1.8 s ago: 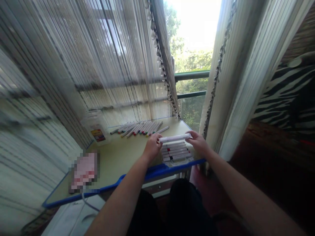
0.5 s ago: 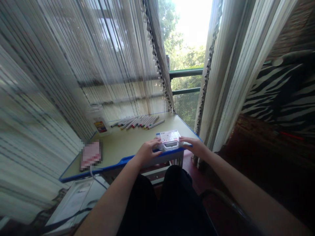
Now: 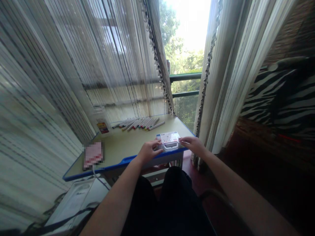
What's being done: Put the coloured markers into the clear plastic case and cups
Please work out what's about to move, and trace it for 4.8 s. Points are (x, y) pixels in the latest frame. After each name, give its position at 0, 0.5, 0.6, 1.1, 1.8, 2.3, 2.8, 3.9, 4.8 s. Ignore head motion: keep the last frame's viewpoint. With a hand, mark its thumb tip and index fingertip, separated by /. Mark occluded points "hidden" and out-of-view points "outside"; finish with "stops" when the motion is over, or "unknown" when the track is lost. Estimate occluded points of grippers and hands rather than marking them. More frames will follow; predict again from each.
flat clear marker case with handle: (169, 141) (168, 140) (168, 140) (169, 141) (174, 128) (172, 120) (165, 118) (163, 118) (160, 119)
left hand: (163, 151)/(163, 145) (163, 151)/(163, 145) (162, 149)/(163, 145) (161, 147)/(164, 144) (166, 133)/(168, 133) (165, 125)/(167, 125) (159, 121)/(161, 121) (157, 120)/(159, 119) (89, 121)/(86, 119)
right hand: (180, 143)/(178, 142) (179, 142)/(178, 141) (179, 142)/(178, 141) (179, 142)/(178, 141) (182, 130)/(180, 130) (179, 123)/(178, 123) (172, 119)/(169, 119) (171, 121)/(167, 119) (102, 127)/(110, 120)

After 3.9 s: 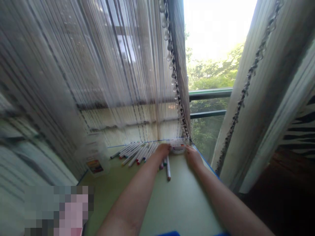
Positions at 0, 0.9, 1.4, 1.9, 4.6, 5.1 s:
flat clear marker case with handle: (177, 147) (174, 153) stops
tall clear plastic marker box with label: (94, 161) (91, 161) (93, 164) (123, 164) (135, 161) (135, 161)
white marker with brown ends: (168, 168) (168, 168) (168, 168) (168, 168) (151, 176) (145, 191)
left hand: (168, 149)/(170, 147) (73, 163)/(71, 157) (83, 170)/(84, 164) (110, 160)/(108, 150) (139, 169)/(136, 159) (139, 168)/(132, 157)
right hand: (187, 152)/(182, 147) (93, 168)/(107, 152) unknown

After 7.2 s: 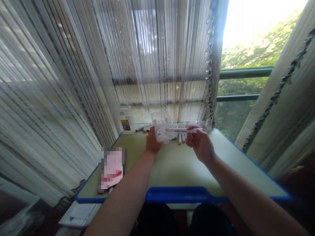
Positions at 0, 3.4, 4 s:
white marker with brown ends: (181, 130) (164, 138) (164, 140)
right hand: (196, 129)/(190, 130) (194, 133)/(189, 130) (190, 141)/(189, 138)

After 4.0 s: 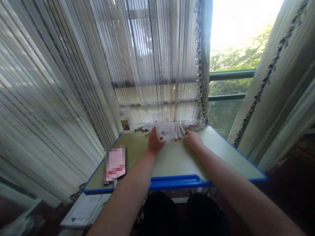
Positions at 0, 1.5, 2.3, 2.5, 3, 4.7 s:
tall clear plastic marker box with label: (165, 130) (160, 129) (159, 127) (159, 128) (159, 128) hidden
white marker with green ends: (183, 130) (183, 116) (185, 126) (185, 127) (187, 130) (177, 138)
left hand: (163, 137)/(162, 128) (159, 134)/(158, 128) stops
right hand: (185, 137)/(184, 134) (193, 121)/(198, 119) (197, 126)/(204, 123) (197, 125)/(202, 121) (189, 125)/(187, 122) (171, 139)/(172, 136)

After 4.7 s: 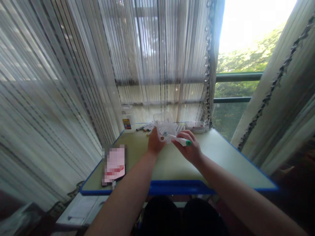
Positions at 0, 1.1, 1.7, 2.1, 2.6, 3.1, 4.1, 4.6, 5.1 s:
white marker with green ends: (180, 140) (170, 137) (167, 137) (168, 137) (167, 135) (167, 136) (165, 136) stops
white marker with pink ends: (183, 134) (183, 134) (183, 134) (183, 134) (183, 134) (184, 134) (189, 128) (199, 123) (198, 125)
right hand: (174, 141)/(175, 138) (170, 140)/(168, 137) (168, 141)/(167, 138) (170, 140)/(168, 138) (190, 129)/(186, 126) (185, 140)/(182, 139) (186, 130)/(187, 126) (194, 123)/(200, 122) (196, 124)/(198, 123)

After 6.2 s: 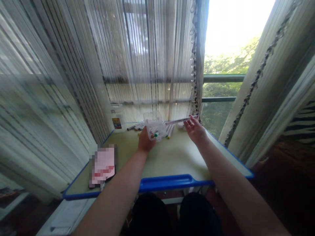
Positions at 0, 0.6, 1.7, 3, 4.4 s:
white marker with pink ends: (181, 121) (179, 122) (166, 134) (162, 135) (161, 134)
right hand: (190, 118)/(193, 117) (190, 122)/(194, 116) (163, 136)/(162, 133) (162, 139)/(159, 133) (182, 126)/(179, 120)

